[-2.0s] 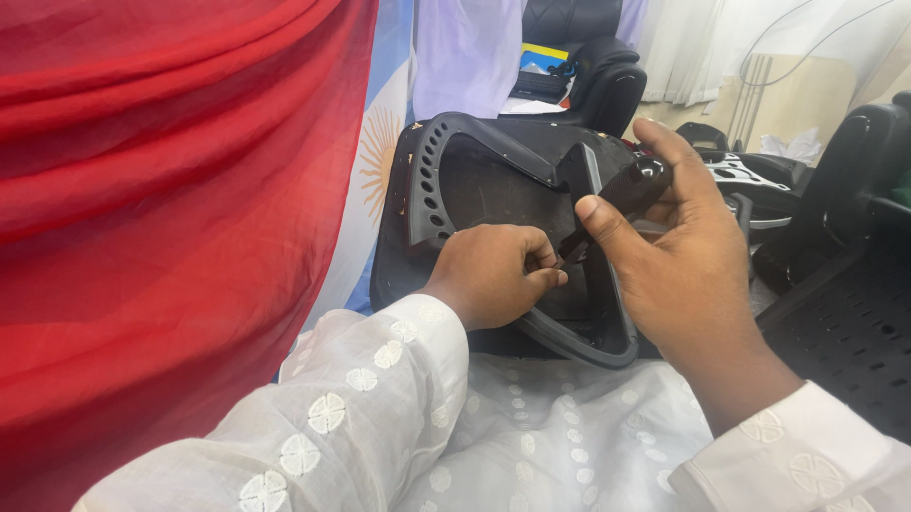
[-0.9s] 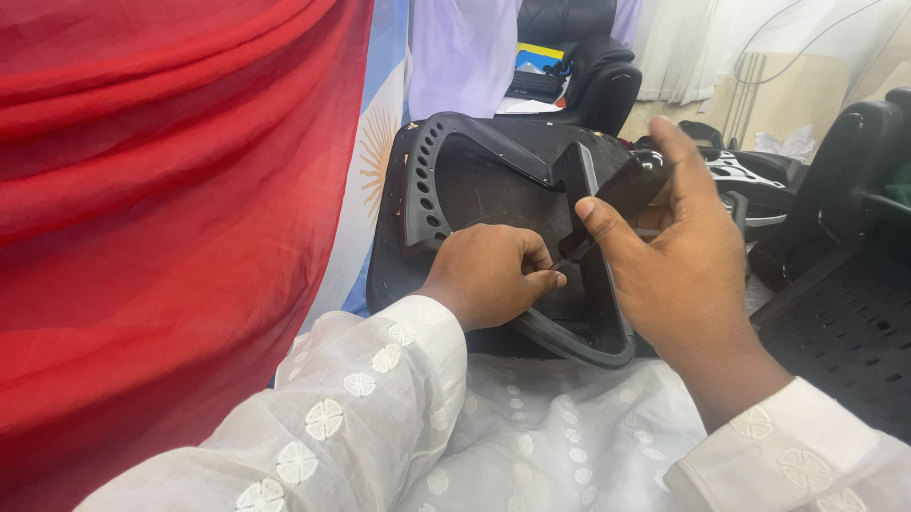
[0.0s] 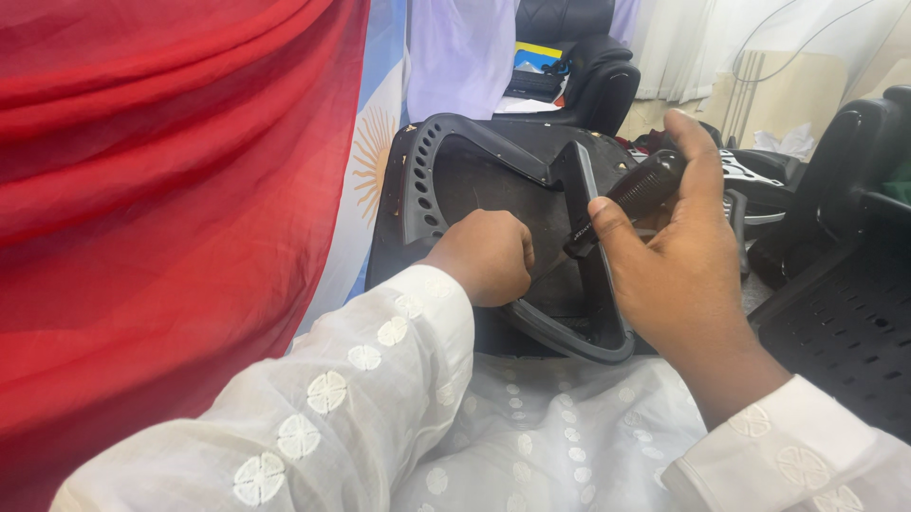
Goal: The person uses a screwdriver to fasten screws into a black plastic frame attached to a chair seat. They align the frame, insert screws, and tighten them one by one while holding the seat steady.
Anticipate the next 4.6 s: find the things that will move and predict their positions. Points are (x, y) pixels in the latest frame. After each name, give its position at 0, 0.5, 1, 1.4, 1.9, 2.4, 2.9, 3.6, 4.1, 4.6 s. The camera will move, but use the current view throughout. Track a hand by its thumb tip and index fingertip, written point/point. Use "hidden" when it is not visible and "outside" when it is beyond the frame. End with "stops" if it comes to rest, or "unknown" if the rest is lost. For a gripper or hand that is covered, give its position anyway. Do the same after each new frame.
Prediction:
black-handled screwdriver: (621, 203) (679, 228) (669, 262) (667, 267) (656, 277) (655, 281) (648, 282) (641, 284) (630, 282) (634, 311)
black plastic frame with holes: (427, 220) (427, 220) (427, 220) (427, 220) (427, 220) (427, 220) (427, 220) (427, 220) (427, 220) (426, 196)
left hand: (508, 275)/(527, 271) (508, 272)/(508, 269) (527, 281)/(526, 274) (525, 308)/(519, 293) (526, 304)/(518, 291) (527, 292)/(519, 284) (510, 255)/(502, 250) (486, 199)/(487, 202) (484, 196)/(466, 198) (418, 278)/(430, 246)
right hand: (606, 215)/(671, 130) (702, 198)/(783, 157) (691, 244)/(750, 221) (687, 250)/(745, 229) (677, 268)/(734, 250) (671, 274)/(725, 257) (669, 277)/(728, 258) (674, 278)/(720, 262) (669, 279)/(702, 269) (686, 305)/(684, 310)

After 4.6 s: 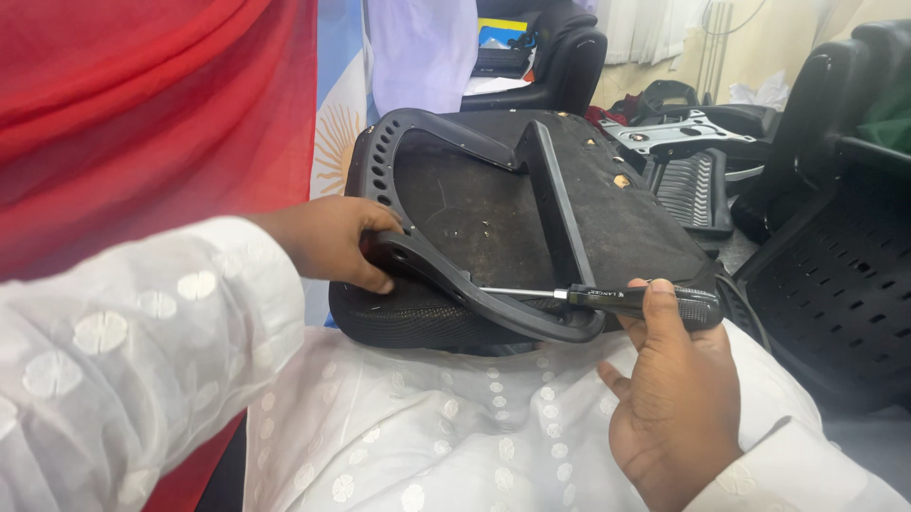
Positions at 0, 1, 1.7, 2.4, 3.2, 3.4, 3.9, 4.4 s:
black-handled screwdriver: (605, 299) (682, 142) (530, 157) (521, 169) (506, 182) (505, 183) (517, 191) (521, 198)
black plastic frame with holes: (387, 203) (427, 269) (366, 238) (370, 245) (374, 250) stops
left hand: (388, 286)/(400, 252) (449, 219)/(447, 222) (490, 265)/(493, 262) (485, 269)/(491, 270) (480, 289)/(488, 286) (481, 290)/(487, 291) (476, 292)/(486, 293) (472, 296)/(483, 294)
right hand: (655, 288)/(656, 292) (758, 71)/(754, 78) (522, 108)/(543, 85) (517, 116)/(545, 99) (502, 129)/(544, 66) (495, 140)/(524, 74) (523, 144)/(547, 157) (527, 152)/(552, 157)

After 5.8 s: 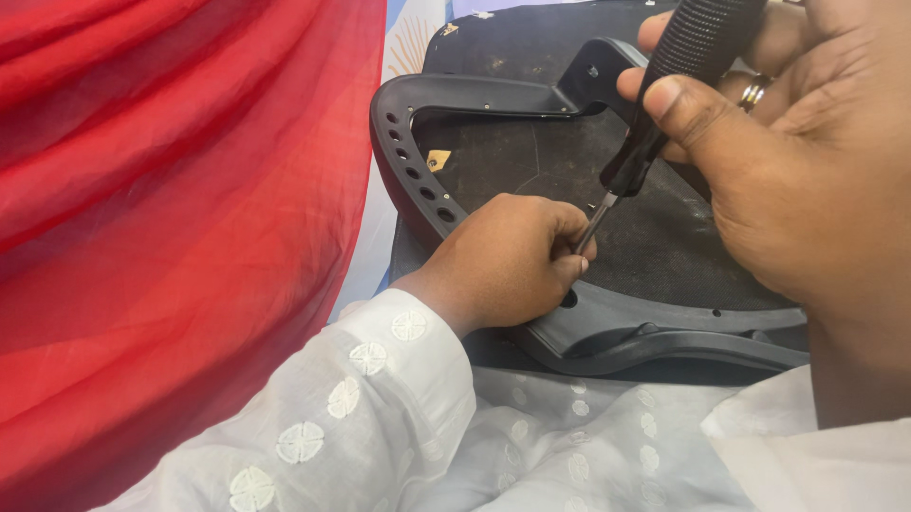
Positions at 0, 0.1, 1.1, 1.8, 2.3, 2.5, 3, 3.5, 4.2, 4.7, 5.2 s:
black-handled screwdriver: (643, 139) (642, 142) (650, 148) (642, 143) (638, 151) (637, 154) (646, 150) (640, 162) (645, 165) (650, 146) (656, 144)
black plastic frame with holes: (440, 213) (441, 214) (443, 219) (444, 220) (445, 220) (445, 220) (448, 217) (447, 221) (451, 222) (417, 196) (428, 192)
left hand: (576, 261)/(580, 265) (575, 259)/(579, 265) (583, 270)/(580, 270) (600, 258)/(580, 267) (593, 257)/(585, 263) (581, 271)/(580, 272) (575, 280)/(559, 278) (564, 285)/(551, 293) (561, 287)/(554, 288) (549, 380)/(528, 269) (516, 372)/(533, 274)
right hand: (658, 73)/outside (641, 80)/(688, 8) (654, 86)/(685, 63) (634, 101)/(676, 17) (620, 111)/(671, 36) (648, 104)/(672, 60) (655, 94)/(677, 83) (637, 106)/(643, 63) (625, 114)/(637, 80) (652, 100)/(676, 67) (687, 62)/(688, 69)

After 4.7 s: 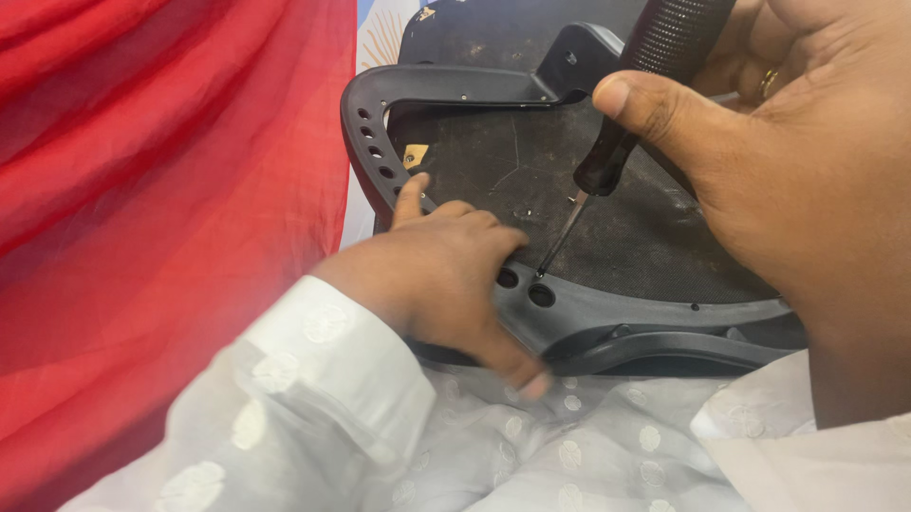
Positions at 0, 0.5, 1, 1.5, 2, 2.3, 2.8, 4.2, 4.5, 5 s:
black-handled screwdriver: (619, 135) (623, 134) (615, 132) (619, 138) (606, 142) (605, 146) (627, 144) (629, 146) (629, 150) (605, 148)
left hand: (533, 379)/(511, 266) (500, 372)/(515, 270) (499, 368)/(508, 278) (499, 374)/(504, 292) (494, 373)/(507, 286) (495, 375)/(505, 287) (495, 380)/(507, 286) (497, 382)/(524, 284) (496, 383)/(526, 285) (498, 385)/(531, 283)
right hand: (618, 87)/(641, 51) (650, 45)/(651, 53) (642, 54)/(638, 24) (624, 37)/(626, 31) (591, 44)/(602, 39) (624, 54)/(603, 31) (656, 53)/(662, 100) (659, 54)/(683, 119) (661, 53)/(652, 74) (659, 77)/(638, 61)

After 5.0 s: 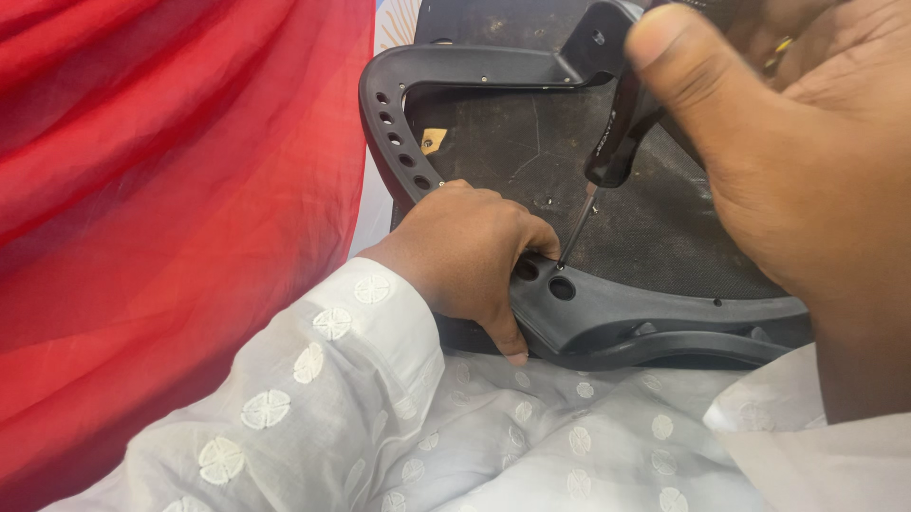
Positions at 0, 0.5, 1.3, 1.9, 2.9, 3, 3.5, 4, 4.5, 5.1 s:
black-handled screwdriver: (625, 125) (629, 125) (636, 127) (648, 126) (642, 128) (638, 129) (632, 119) stops
black plastic frame with holes: (419, 186) (417, 188) (430, 212) (431, 213) (431, 213) (431, 215) (427, 214) (427, 217) (428, 215) (428, 206)
left hand: (507, 363)/(543, 266) (510, 371)/(539, 268) (580, 276)/(564, 278) (554, 277)/(535, 279) (568, 273)/(532, 271) (568, 274)/(533, 274) (570, 268)/(547, 268) (570, 271)/(558, 273) (570, 273)/(557, 268) (567, 253)/(572, 253)
right hand: (682, 52)/(661, 37) (660, 17)/(649, 6) (676, 24)/outside (706, 29)/(707, 19) (698, 31)/outside (684, 47)/outside (676, 71)/outside (638, 64)/outside (649, 74)/outside (657, 75)/outside

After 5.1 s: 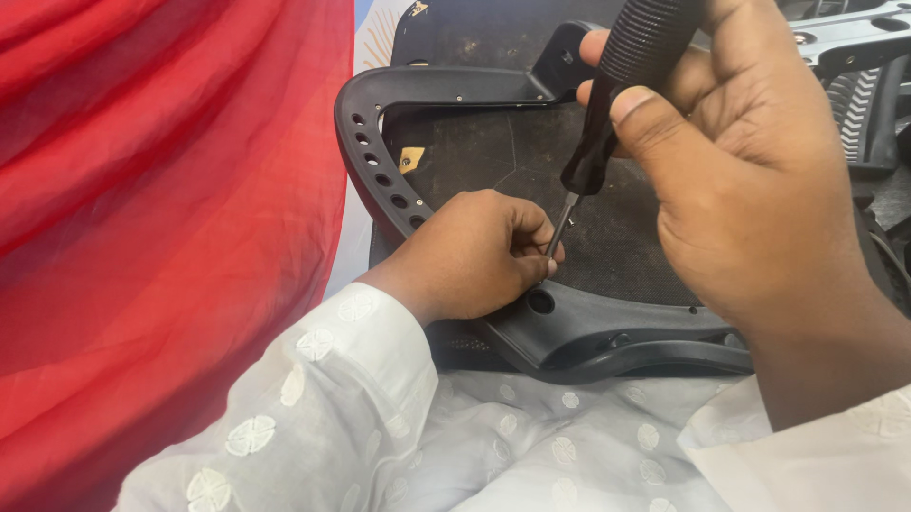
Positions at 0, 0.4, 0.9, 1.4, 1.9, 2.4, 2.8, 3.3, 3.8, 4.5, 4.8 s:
black-handled screwdriver: (598, 139) (600, 139) (594, 142) (595, 155) (598, 144) (588, 145) (581, 146) stops
left hand: (546, 266)/(551, 266) (553, 249)/(573, 243) (556, 274)/(535, 270) (523, 282)/(533, 284) (545, 285)/(506, 281) (519, 270)/(538, 269) (536, 278)/(530, 277) (533, 267)/(561, 246) (548, 269)/(532, 269) (555, 275)/(526, 266) (523, 268)/(552, 251)
right hand: (617, 105)/outside (619, 96)/outside (608, 123)/(624, 4) (599, 137)/(611, 34) (567, 148)/(596, 36) (567, 154)/(587, 57) (572, 171)/(579, 61) (556, 180)/(573, 77) (550, 182)/(555, 110) (566, 179)/(571, 78) (564, 178)/(579, 74)

